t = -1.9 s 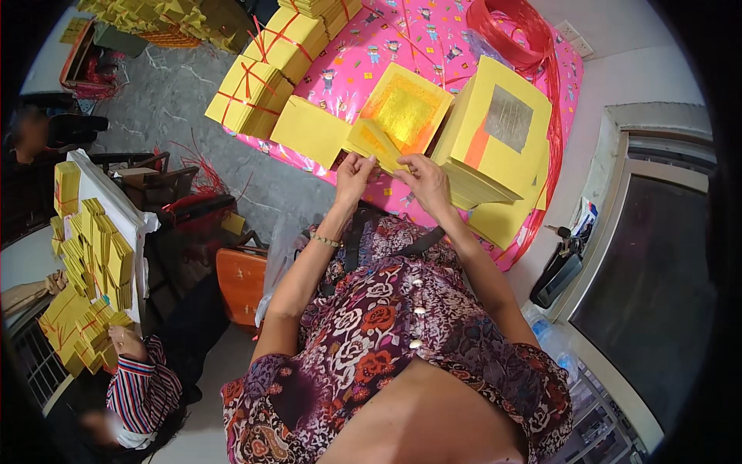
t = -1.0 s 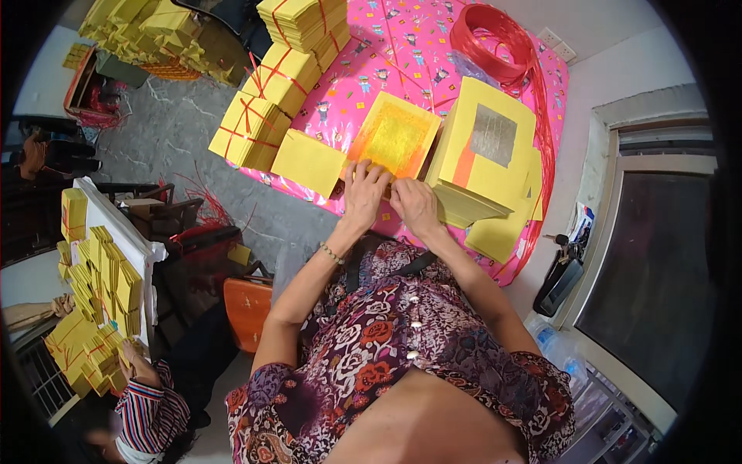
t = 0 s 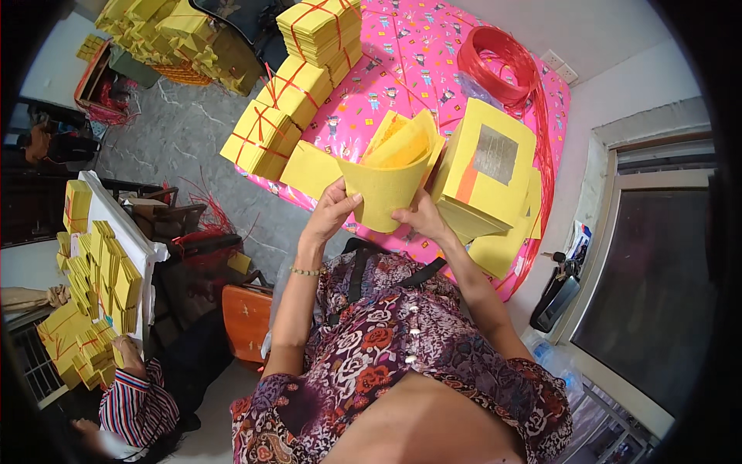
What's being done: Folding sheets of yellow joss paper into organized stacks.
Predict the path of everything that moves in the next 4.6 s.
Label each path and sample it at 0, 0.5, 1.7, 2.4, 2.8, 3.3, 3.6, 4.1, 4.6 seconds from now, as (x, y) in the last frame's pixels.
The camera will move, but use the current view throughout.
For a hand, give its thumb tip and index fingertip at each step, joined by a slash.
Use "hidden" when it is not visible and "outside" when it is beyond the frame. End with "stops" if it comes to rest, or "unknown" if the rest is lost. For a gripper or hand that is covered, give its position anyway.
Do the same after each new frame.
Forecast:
yellow joss paper sheets with gold foil: (387, 176) (383, 196) (393, 193) (401, 197) (392, 195) (392, 195) (395, 195) (389, 203) (381, 219)
left hand: (361, 195)/(369, 174) (367, 193)/(372, 179) (379, 188)/(377, 170) (384, 195)/(379, 176) (379, 184)/(378, 167) (379, 184)/(382, 176) (380, 185)/(378, 174) (373, 194)/(368, 176) (364, 209)/(361, 190)
right hand: (393, 212)/(394, 173) (383, 226)/(380, 199) (398, 203)/(398, 187) (405, 203)/(406, 184) (406, 185)/(398, 178) (405, 182)/(395, 180) (408, 184)/(398, 180) (408, 189)/(399, 185) (403, 184)/(400, 190)

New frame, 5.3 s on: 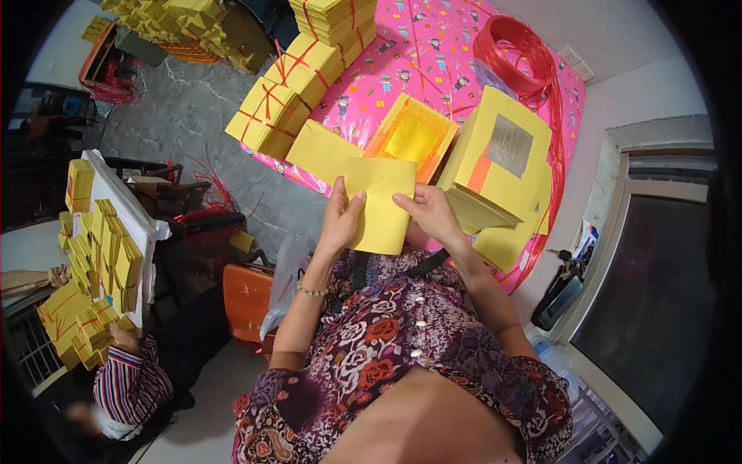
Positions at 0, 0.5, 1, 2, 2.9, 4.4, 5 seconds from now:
yellow joss paper sheets with gold foil: (380, 202) (370, 198) (357, 189) (356, 204) (319, 165) (326, 152) (329, 153)
left hand: (364, 193)/(359, 173) (355, 188)/(349, 169) (342, 183)/(336, 170) (342, 198)/(331, 176) (306, 169)/(311, 161) (348, 152)/(332, 127) (345, 149)/(327, 122)
right hand: (395, 198)/(390, 193) (388, 206)/(383, 204) (382, 210)/(377, 204) (383, 190)/(384, 194) (399, 195)/(398, 185) (403, 203)/(408, 188) (405, 194)/(410, 193)

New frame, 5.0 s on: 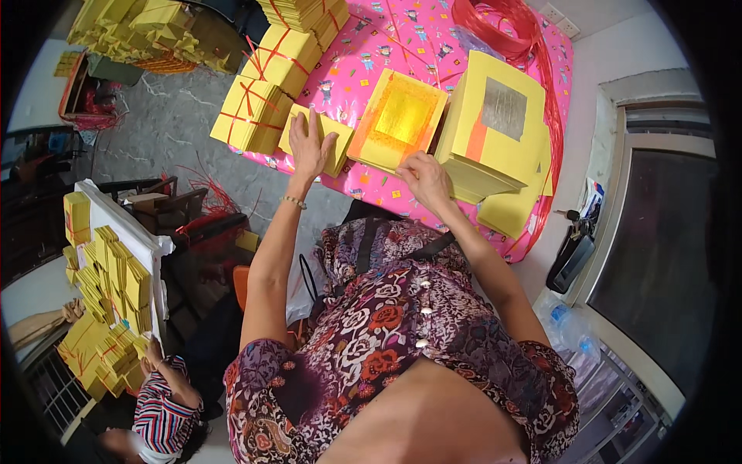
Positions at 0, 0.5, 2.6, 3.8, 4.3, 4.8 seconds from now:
yellow joss paper sheets with gold foil: (399, 121) (400, 123) (408, 161) (399, 177) stops
left hand: (334, 134)/(312, 109) (353, 159)/(357, 154) (385, 156)/(376, 131) (380, 153)/(379, 135) (379, 149)/(377, 132) (376, 144)/(377, 134)
right hand: (401, 171)/(406, 170) (403, 165)/(408, 166) (406, 172)/(401, 147) (405, 179)/(402, 150) (405, 177)/(401, 151) (402, 167)/(397, 147)

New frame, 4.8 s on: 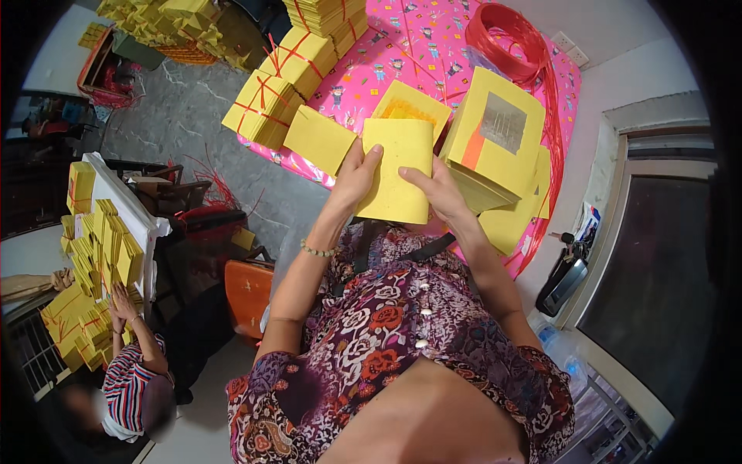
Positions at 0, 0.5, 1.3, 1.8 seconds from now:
yellow joss paper sheets with gold foil: (395, 169) (399, 177) (391, 187) (378, 189)
left hand: (379, 146)/(381, 138) (380, 157)/(375, 145) (370, 166)/(370, 158) (357, 169)/(356, 164)
right hand: (401, 170)/(399, 151) (404, 172)/(400, 156) (418, 150)/(406, 145) (401, 173)/(395, 168)

